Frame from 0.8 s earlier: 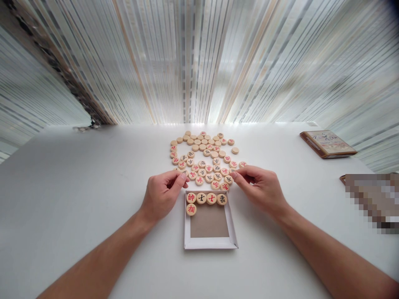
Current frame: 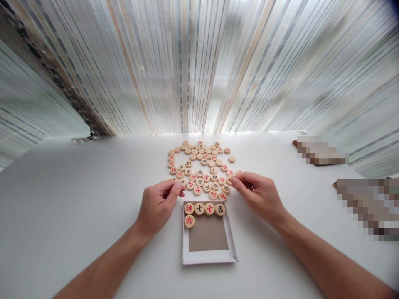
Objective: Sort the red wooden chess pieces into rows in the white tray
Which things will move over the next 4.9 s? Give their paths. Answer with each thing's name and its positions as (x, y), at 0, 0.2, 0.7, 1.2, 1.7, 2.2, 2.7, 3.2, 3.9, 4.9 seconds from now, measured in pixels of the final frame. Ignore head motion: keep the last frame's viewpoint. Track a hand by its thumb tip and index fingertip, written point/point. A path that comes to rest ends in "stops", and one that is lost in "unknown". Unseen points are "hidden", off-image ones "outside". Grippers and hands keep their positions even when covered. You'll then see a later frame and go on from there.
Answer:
wooden chess piece with black horse character: (188, 164) (188, 164) (188, 164) (188, 164) (188, 164) (188, 164) (181, 165) (192, 166) (202, 201) (212, 213)
left hand: (180, 183)/(184, 192) (180, 184)/(184, 193) (173, 178)/(178, 187) (164, 171)/(169, 177) (167, 174)/(169, 176) (173, 181)/(174, 179) (170, 178)/(173, 177) (172, 177)/(175, 177) (206, 204)/(208, 199) (213, 214)/(219, 209)
right hand: (231, 180)/(231, 187) (233, 177)/(232, 184) (246, 168)/(244, 172) (236, 175)/(236, 180) (233, 179)/(234, 186) (222, 174)/(219, 178) (183, 169)/(179, 172) (190, 172)/(188, 169) (202, 212)/(204, 202) (208, 222)/(213, 212)

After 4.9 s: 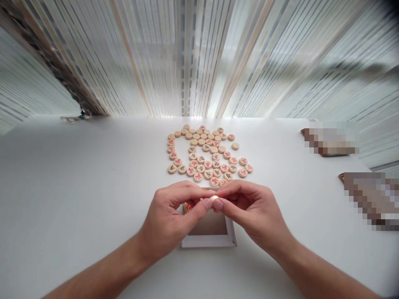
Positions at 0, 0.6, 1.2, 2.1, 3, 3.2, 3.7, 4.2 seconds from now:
wooden chess piece with black horse character: (214, 199) (213, 200) (214, 197) hidden (225, 210) (224, 208) (222, 212) (219, 205)
left hand: (215, 201)/(221, 195) (214, 200)/(221, 195) (218, 204)/(222, 191) (224, 220)/(234, 208) (217, 219)/(229, 208) (219, 220)/(229, 210) (216, 221)/(228, 207) (213, 216)/(224, 196)
right hand: (210, 209)/(216, 198) (215, 201)/(216, 198) (217, 199)/(214, 189) (212, 221)/(218, 211) (215, 236)/(224, 215) (216, 229)/(223, 215) (221, 228)/(220, 213) (222, 211)/(210, 196)

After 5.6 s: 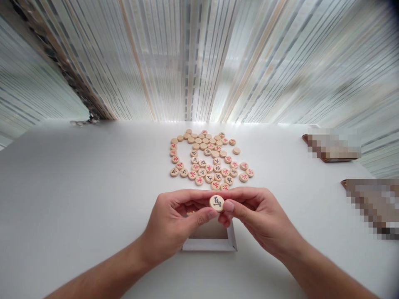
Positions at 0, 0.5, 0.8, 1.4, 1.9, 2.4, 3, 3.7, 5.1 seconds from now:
wooden chess piece with black horse character: (217, 203) (218, 199) (219, 200) (220, 205) (221, 210) (224, 212) (227, 221) (224, 218) (221, 208)
left hand: (218, 213)/(225, 193) (216, 203)/(227, 187) (215, 203)/(227, 191) (220, 217)/(228, 193) (218, 216)/(226, 199) (219, 219)/(235, 204) (222, 226)/(235, 210) (220, 224)/(233, 209) (215, 218)/(224, 195)
right hand: (222, 204)/(212, 191) (222, 206)/(218, 191) (221, 207)/(219, 195) (221, 204)/(223, 215) (214, 229)/(219, 216) (224, 205)/(227, 221) (218, 245)/(228, 223) (221, 220)/(226, 224) (223, 212)/(220, 214)

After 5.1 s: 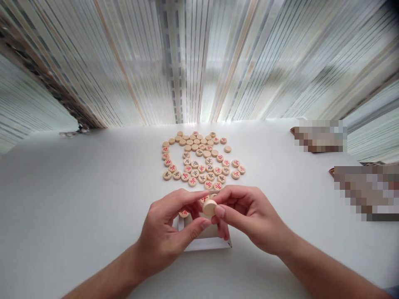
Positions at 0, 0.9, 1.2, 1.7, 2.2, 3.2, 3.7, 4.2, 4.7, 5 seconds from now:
wooden chess piece with black horse character: (209, 208) (207, 206) (207, 209) (199, 221) (197, 216) (195, 211) stops
left hand: (205, 218)/(211, 195) (206, 208)/(206, 201) (192, 190)/(195, 197) (181, 179)/(187, 190) (181, 179)/(189, 189) (183, 180)/(187, 192) (182, 180)/(187, 190) (173, 172)/(180, 182) stops
right hand: (211, 212)/(209, 214) (213, 213)/(200, 201) (208, 217)/(200, 208) (200, 224)/(199, 229) (201, 218)/(197, 223) (198, 214)/(195, 218) (202, 217)/(199, 219) (210, 204)/(204, 206) stops

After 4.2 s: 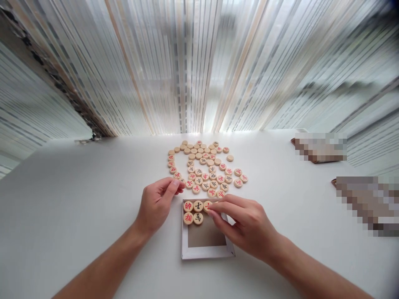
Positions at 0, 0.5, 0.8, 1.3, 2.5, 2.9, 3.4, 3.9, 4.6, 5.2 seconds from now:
left hand: (179, 179)/(185, 188) (178, 179)/(184, 188) (179, 180)/(184, 190) (179, 181)/(185, 189) (163, 170)/(167, 175) stops
right hand: (214, 210)/(208, 213) (215, 209)/(209, 214) (215, 208)/(209, 213) (215, 210)/(210, 216) (229, 164)/(227, 167) (221, 157)/(218, 159) (219, 163)/(215, 164) (216, 163)/(218, 169) (207, 164)/(208, 166) (208, 164)/(213, 174)

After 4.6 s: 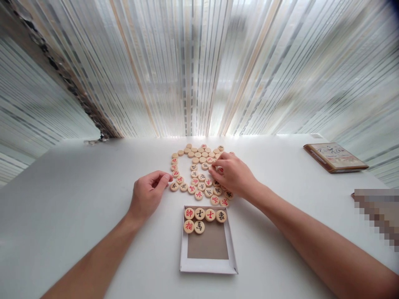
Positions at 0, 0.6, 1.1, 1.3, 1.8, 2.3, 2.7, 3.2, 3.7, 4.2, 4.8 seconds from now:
round wooden chess piece with black character: hidden hidden (218, 156) (218, 156) (218, 156) (218, 156) (218, 155) (222, 161) (224, 163) (223, 161) (223, 156)
left hand: (169, 175)/(172, 181) (168, 175)/(172, 180) (186, 158)/(188, 159) (197, 158)/(197, 159) (199, 161)/(199, 163) (198, 158)/(201, 161) (205, 158)/(206, 161) (207, 165)/(205, 167) (206, 158)/(207, 163) (206, 157)/(207, 161) (214, 156)/(215, 158)
right hand: (212, 169)/(212, 171) (212, 169)/(218, 179) (229, 150)/(230, 157) (239, 147)/(237, 152) (234, 165)/(237, 166) (231, 162)/(232, 164) (222, 158)/(216, 158) (223, 164)/(221, 166) (227, 158)/(223, 162) (225, 163)/(221, 163) (219, 156)/(221, 155)

